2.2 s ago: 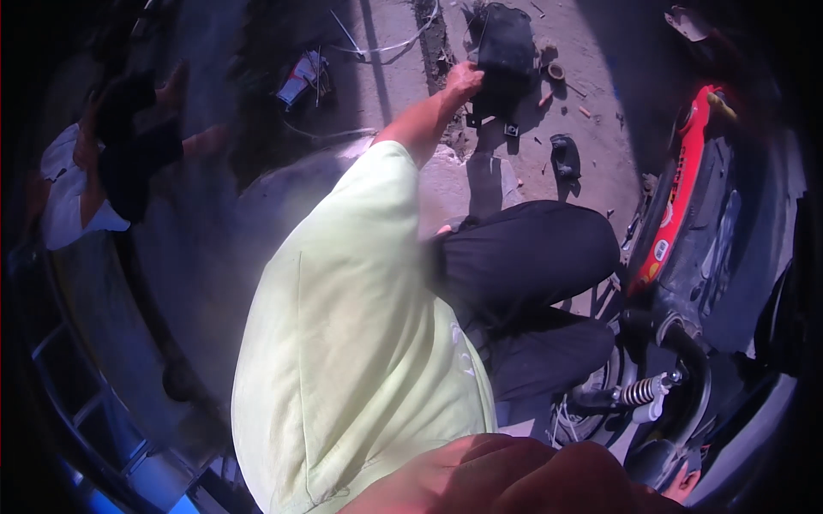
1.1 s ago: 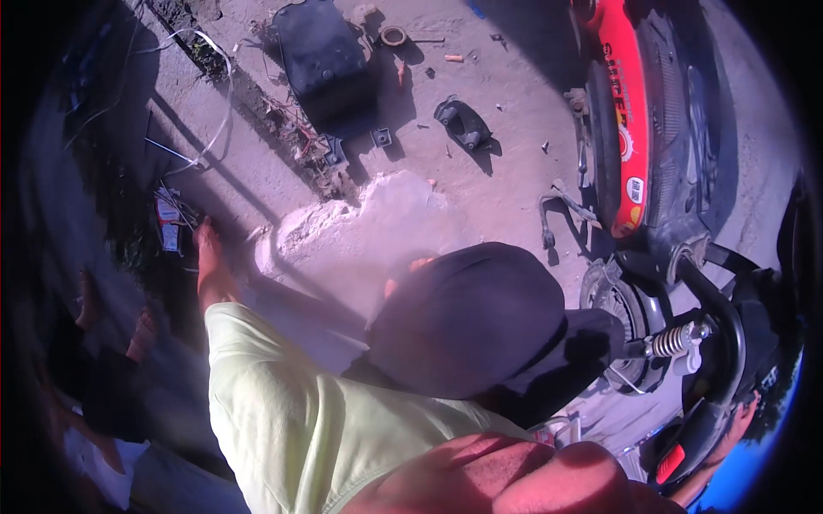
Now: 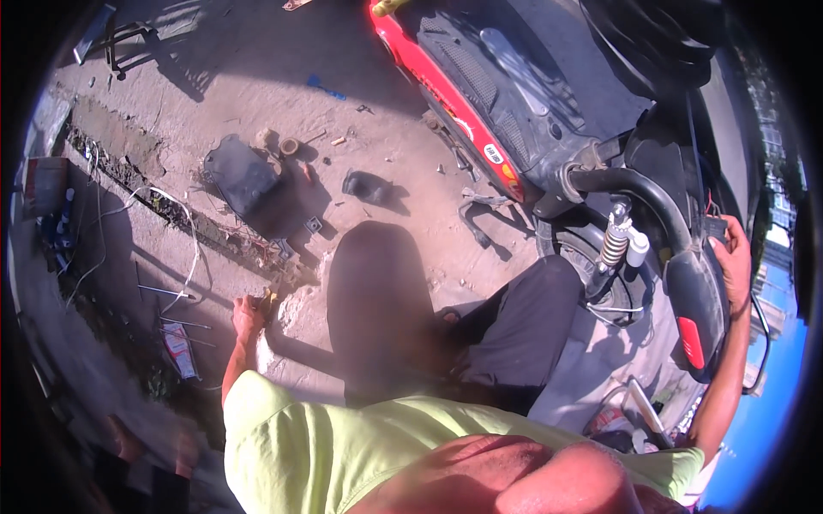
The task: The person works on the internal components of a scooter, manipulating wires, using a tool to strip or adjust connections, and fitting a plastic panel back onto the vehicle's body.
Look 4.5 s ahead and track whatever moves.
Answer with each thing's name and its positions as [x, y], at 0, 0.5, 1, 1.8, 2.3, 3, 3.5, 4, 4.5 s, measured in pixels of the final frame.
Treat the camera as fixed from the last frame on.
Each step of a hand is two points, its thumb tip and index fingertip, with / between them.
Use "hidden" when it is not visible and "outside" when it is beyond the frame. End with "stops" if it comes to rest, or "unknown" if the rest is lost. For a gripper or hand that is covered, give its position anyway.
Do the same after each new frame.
yellow and grey pliers: [266, 303] [269, 303] [315, 154] [747, 199] [759, 177] [739, 204] [742, 199] [746, 192] [761, 182]
small black electrical module with wires: [715, 229] [707, 220] [698, 213] [700, 208] stops
left hand: [264, 304]/[255, 301] [263, 298]/[256, 301] [335, 207]/[340, 182] [719, 196]/[744, 197] [745, 175]/[752, 189] [729, 198]/[737, 190] [727, 187]/[739, 168] [727, 197]/[738, 177] [762, 191]/[760, 183]
right hand: [710, 241]/[712, 223] [706, 238]/[707, 219] [695, 227]/[698, 210] [693, 221]/[697, 204] [693, 216]/[697, 196] [697, 223]/[703, 203] [698, 220]/[705, 197] [696, 217]/[697, 194] [702, 207]/[697, 194]

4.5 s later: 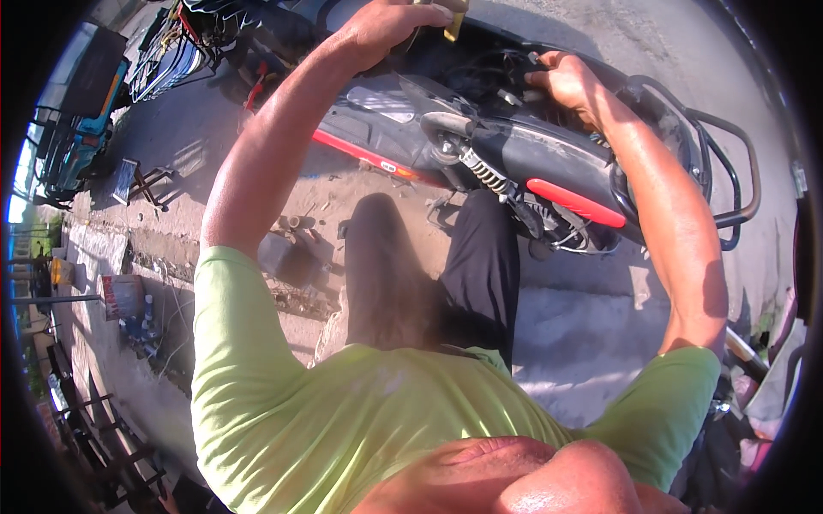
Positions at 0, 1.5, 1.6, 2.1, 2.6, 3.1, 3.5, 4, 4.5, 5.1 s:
yellow and grey pliers: [453, 15] [498, 21] [495, 53] [504, 29] [480, 37] [541, 44] [507, 32] [503, 34] [506, 34] [504, 25]
left hand: [451, 20]/[466, 12] [465, 49]/[482, 28] [451, 61]/[470, 48] [461, 44]/[474, 34] [460, 60]/[463, 39] [536, 92]/[524, 58] [522, 70]/[509, 57] [520, 67]/[516, 51] [520, 67]/[516, 65] [516, 65]/[508, 59]
right hand: [524, 77]/[520, 72] [533, 78]/[526, 69] [529, 78]/[522, 74] [542, 73]/[533, 62] [534, 74]/[520, 65] [537, 81]/[526, 71] [538, 90]/[516, 73] [543, 82]/[521, 60] [533, 76]/[523, 69] [534, 78]/[527, 78]

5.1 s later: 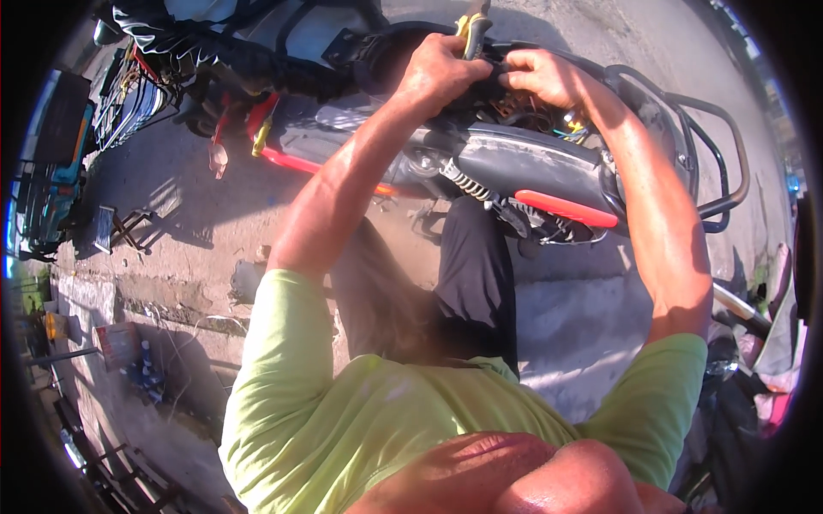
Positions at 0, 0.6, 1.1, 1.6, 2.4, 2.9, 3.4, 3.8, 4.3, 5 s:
yellow and grey pliers: [473, 28] [478, 32] [453, 27] [480, 44] [485, 48] [492, 54] [494, 52] [469, 34] [500, 53] [500, 55]
small black electrical module with wires: [496, 75] [495, 88] [498, 66] [507, 74] [509, 78] [515, 77] [517, 81] [505, 72] [518, 78] [516, 79]
left hand: [491, 70]/[480, 64] [482, 71]/[463, 59] [477, 56]/[460, 61] [492, 75]/[477, 80] [488, 80]/[479, 88] [502, 89]/[485, 89] [509, 87]/[485, 84] [481, 68]/[473, 61] [512, 97]/[490, 75] [510, 97]/[489, 74]
right hand: [509, 81]/[502, 81] [516, 86]/[504, 78] [518, 67]/[498, 67] [521, 77]/[504, 62] [515, 70]/[499, 64] [515, 61]/[501, 59] [509, 65]/[497, 69] [508, 63]/[498, 66] [513, 65]/[502, 66] [517, 68]/[503, 64]

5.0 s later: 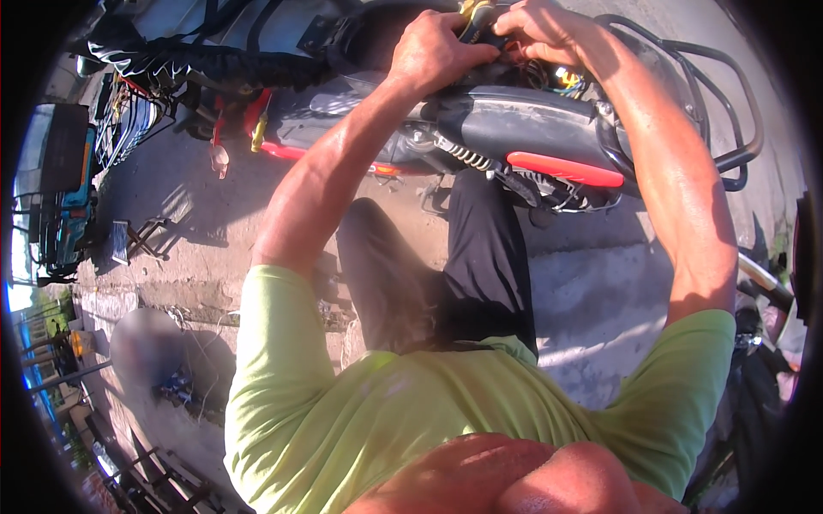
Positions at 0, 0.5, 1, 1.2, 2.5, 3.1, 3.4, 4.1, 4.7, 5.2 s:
yellow and grey pliers: [477, 17] [426, 4] [427, 4] [428, 6] [438, 79] [437, 75] [440, 72] [410, 89] [328, 240] [361, 280]
small black electrical module with wires: [499, 40] [491, 28] [489, 37] [509, 26] [506, 36] [506, 38] [508, 38] [513, 38] [518, 38] [507, 37]
left hand: [493, 58]/[470, 39] [447, 29]/[444, 21] [448, 26]/[446, 23] [436, 28]/[439, 19] [438, 73]/[416, 59] [439, 76]/[439, 74] [439, 78]/[440, 84] [377, 100]/[403, 101] [324, 244]/[328, 242] [364, 287]/[362, 290]
right hand: [497, 28]/[483, 27] [492, 24]/[473, 21] [498, 31]/[469, 24] [523, 12]/[499, 18] [485, 19]/[477, 31] [481, 22]/[470, 31] [482, 22]/[468, 30] [494, 23]/[478, 27] [511, 35]/[492, 36] [503, 33]/[481, 32]

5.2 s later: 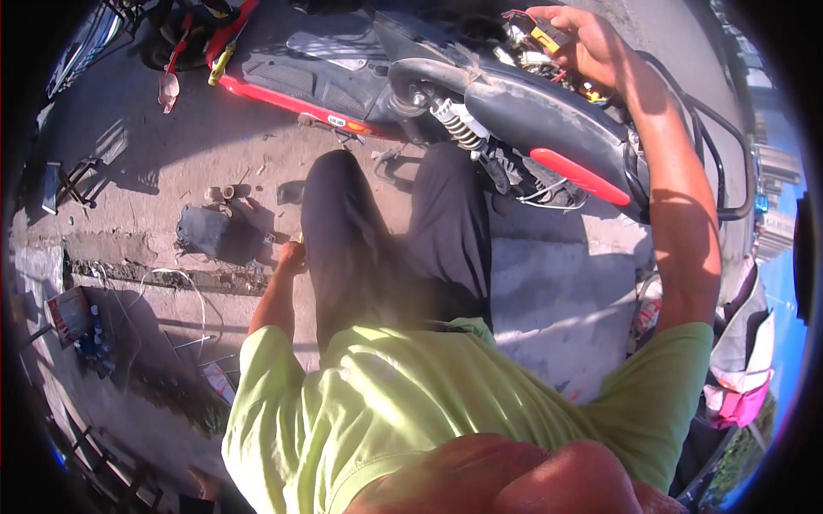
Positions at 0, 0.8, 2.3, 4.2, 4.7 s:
small black electrical module with wires: [550, 36] [548, 35] [547, 35] [528, 35] [523, 35]
left hand: [302, 248]/[300, 251] [552, 58]/[539, 20] [537, 52]/[526, 14] [527, 28]/[518, 19] [528, 34]/[518, 27]
right hand: [550, 31]/[526, 20] [561, 30]/[535, 17] [574, 48]/[564, 27] [556, 47]/[551, 54] [552, 46]/[548, 52]

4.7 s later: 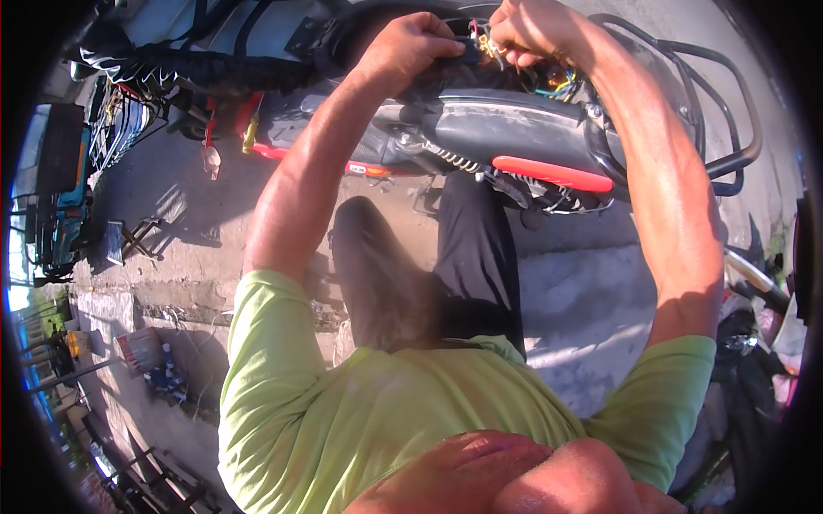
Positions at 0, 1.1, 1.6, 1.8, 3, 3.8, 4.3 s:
left hand: [465, 46]/[457, 43] [459, 54]/[452, 46] [454, 26]/[460, 37] [471, 25]/[468, 32] [485, 58]/[466, 31] [471, 61]/[460, 44] [472, 70]/[471, 43]
right hand: [489, 49]/[490, 55] [468, 54]/[469, 59] [471, 47]/[475, 59] [481, 39]/[480, 55] [480, 28]/[476, 42] [447, 38]/[448, 46] [449, 50]/[452, 56]

